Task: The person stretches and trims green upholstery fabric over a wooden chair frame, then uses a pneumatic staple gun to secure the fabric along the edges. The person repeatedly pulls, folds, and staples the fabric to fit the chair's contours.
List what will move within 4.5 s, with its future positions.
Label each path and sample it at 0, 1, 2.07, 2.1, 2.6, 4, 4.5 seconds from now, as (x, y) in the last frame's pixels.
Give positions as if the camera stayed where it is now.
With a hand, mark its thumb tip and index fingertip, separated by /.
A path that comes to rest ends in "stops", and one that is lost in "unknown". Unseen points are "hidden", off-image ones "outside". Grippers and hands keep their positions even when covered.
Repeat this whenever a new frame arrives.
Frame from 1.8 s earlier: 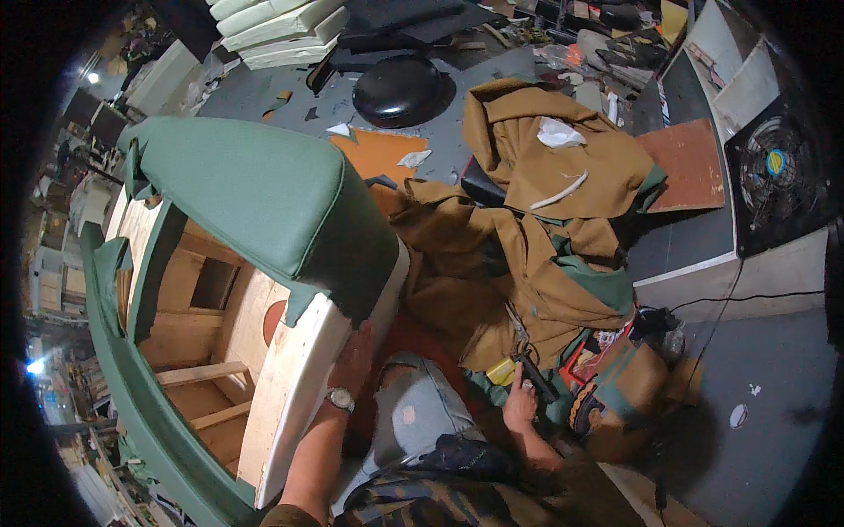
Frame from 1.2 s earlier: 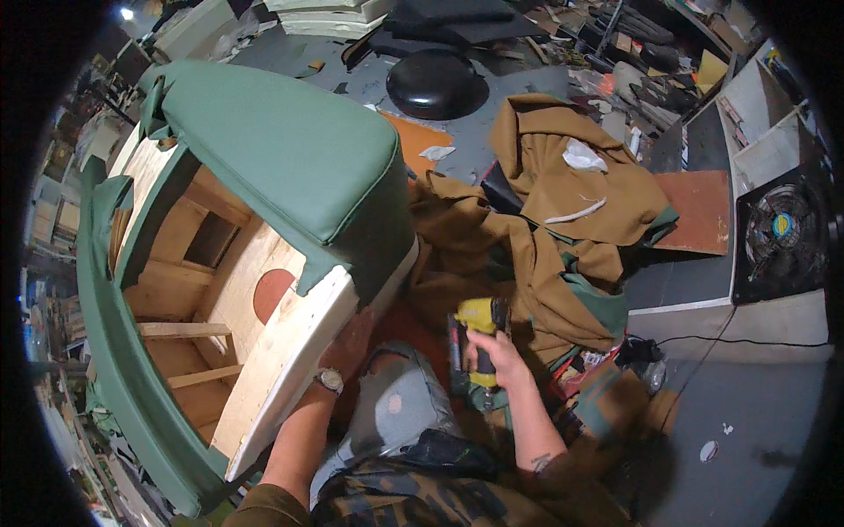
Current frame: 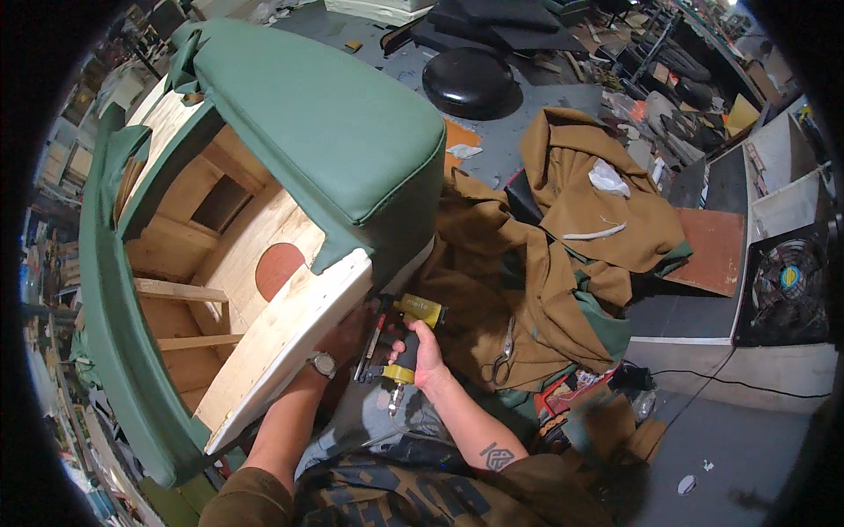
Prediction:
yellow and black pneumatic staple gun: (406, 336) (421, 347) (401, 341) (401, 341) (397, 344) (409, 335) (425, 345)
left hand: (365, 329)/(369, 307) (309, 421)/(307, 410) (348, 346)/(359, 308) (349, 347)/(359, 309) (313, 412)/(306, 385) (283, 452)/(274, 448) (286, 447)/(277, 444)
right hand: (408, 323)/(397, 327) (425, 329)/(417, 332) (404, 322)/(395, 324) (404, 323)/(394, 325) (399, 324)/(388, 329) (419, 304)/(405, 313) (439, 314)/(417, 320)

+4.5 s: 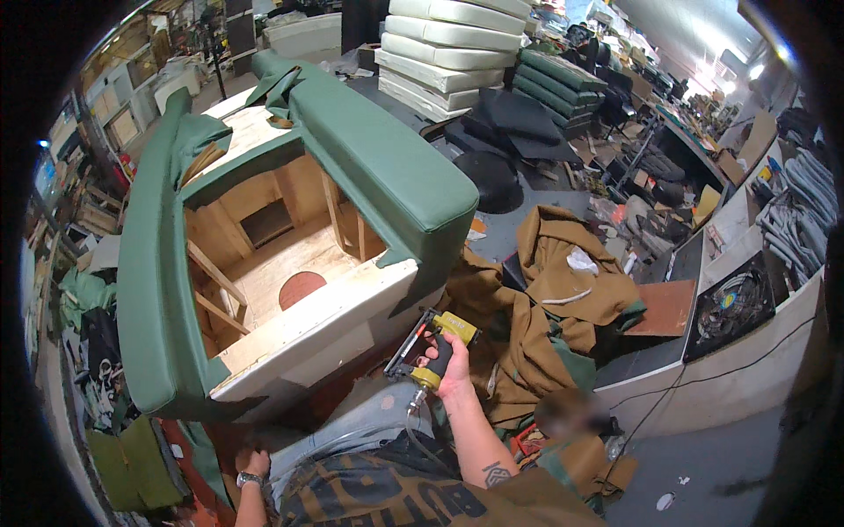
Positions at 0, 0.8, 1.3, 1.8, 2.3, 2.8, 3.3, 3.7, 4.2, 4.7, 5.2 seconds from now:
yellow and black pneumatic staple gun: (435, 349) (450, 347) (448, 383) hidden hidden hidden hidden hidden hidden hidden hidden
green upholstery armrest cover: (156, 283) (156, 283) (156, 283) (182, 333) (187, 352) (178, 359) (180, 352) (188, 336) (187, 345) (179, 354) (182, 344)
left hand: (262, 453)/(252, 450) (275, 464)/(267, 462) (264, 448)/(265, 448) (271, 403)/(272, 396) (244, 407)/(261, 396) (234, 409)/(255, 404) (223, 388)/(243, 394) (204, 356)/(223, 362) (209, 367)/(228, 374) (205, 385)/(222, 388) (210, 382)/(218, 385)
right hand: (447, 332)/(429, 334) (450, 328)/(441, 335) (418, 362)/(422, 352) (285, 400)/(288, 378) (275, 402)/(282, 388) (273, 416)/(297, 412) (283, 426)/(289, 413) (303, 418)/(306, 402) (316, 419)/(316, 410) (302, 422)/(301, 409) (295, 406)/(298, 392)

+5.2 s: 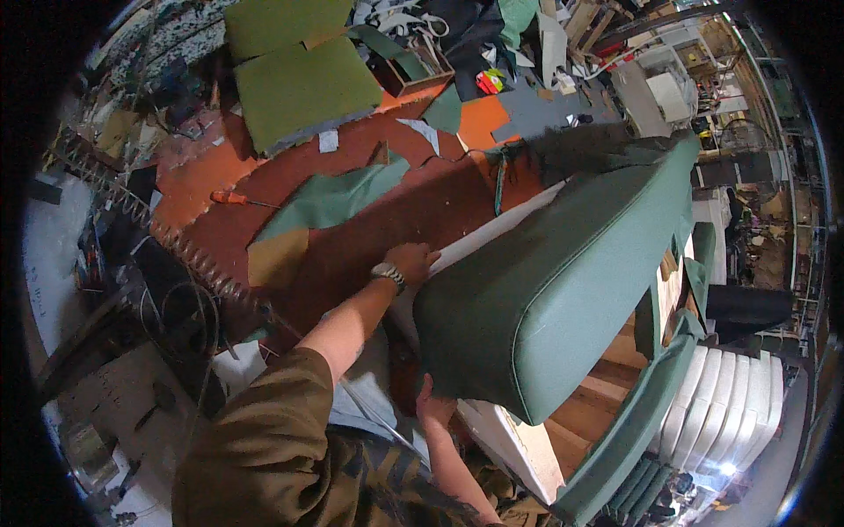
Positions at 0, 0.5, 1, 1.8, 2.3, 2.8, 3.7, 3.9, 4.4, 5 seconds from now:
green upholstery armrest cover: (534, 296) (529, 289) (525, 295) (532, 283) (529, 281) (532, 273) (525, 259) (528, 247) (525, 235) (529, 217)
left hand: (446, 251)/(436, 250) (423, 282)/(426, 264) (411, 254)/(418, 228) (463, 282)/(481, 250) (420, 375)/(422, 337) (402, 372)/(430, 356) (415, 346)/(418, 343) (418, 342)/(421, 340) (404, 367)/(418, 341) (393, 353)/(416, 340)
right hand: (425, 376)/(437, 371) (422, 377)/(433, 376) (423, 374)/(431, 378) (422, 367)/(430, 373) (433, 367)/(435, 372) (439, 363)/(441, 365) (429, 375)/(440, 373) (426, 370)/(434, 371) (431, 361)/(429, 367) (429, 360)/(431, 359)

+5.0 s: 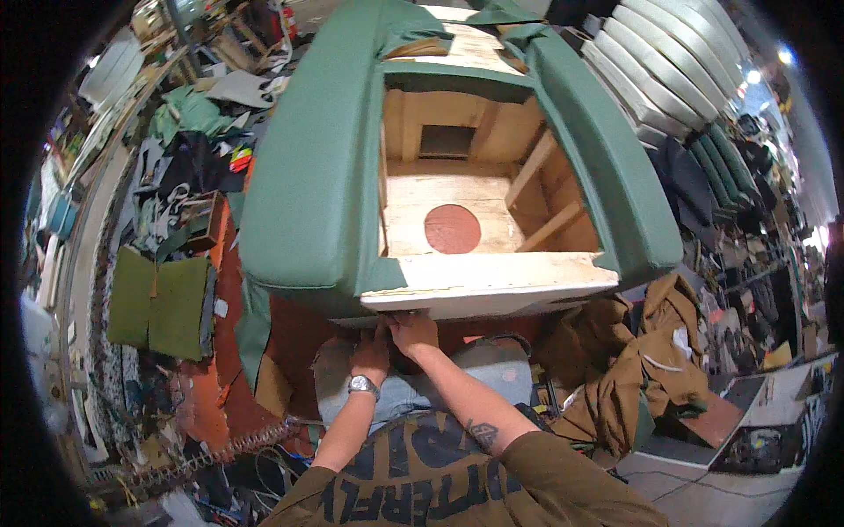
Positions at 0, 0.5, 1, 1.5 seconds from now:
yellow and black pneumatic staple gun: hidden (532, 392) (532, 392) (549, 389)
green upholstery armrest cover: (306, 184) (295, 183) (286, 180) (302, 187)
left hand: (383, 346)/(382, 321) (378, 345)/(369, 322) (374, 345)/(362, 318) (381, 346)/(375, 316)
right hand: (390, 321)/(399, 318) (550, 390)/(557, 388) (513, 406)/(533, 380) (546, 386)/(554, 388)

